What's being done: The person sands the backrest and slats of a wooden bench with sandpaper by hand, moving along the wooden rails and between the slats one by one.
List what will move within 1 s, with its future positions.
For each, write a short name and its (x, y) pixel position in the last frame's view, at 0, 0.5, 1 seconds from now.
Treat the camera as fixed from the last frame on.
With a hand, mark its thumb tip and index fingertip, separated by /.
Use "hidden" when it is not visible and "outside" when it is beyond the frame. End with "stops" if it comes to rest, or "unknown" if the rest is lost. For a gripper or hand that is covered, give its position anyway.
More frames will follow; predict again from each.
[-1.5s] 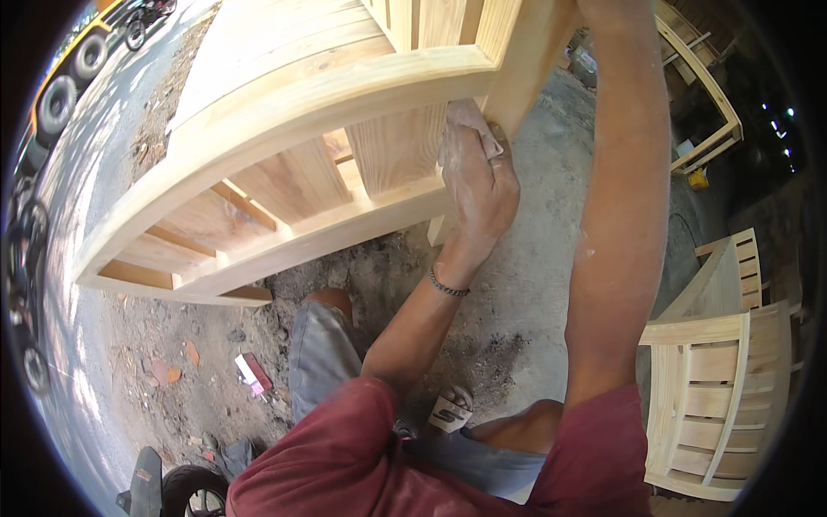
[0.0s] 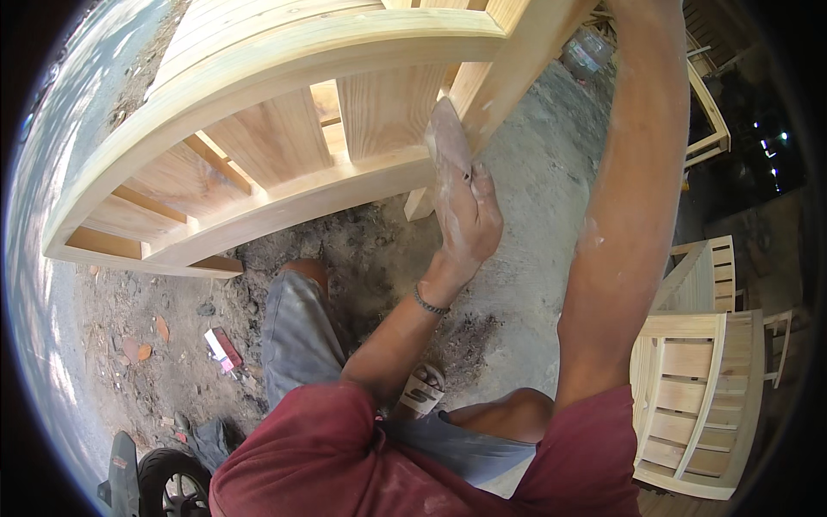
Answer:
folded piece of sandpaper: (448, 132) (522, 275) (435, 234)
left hand: (483, 161)/(446, 111) (484, 303)/(517, 257) (423, 261)/(418, 219)

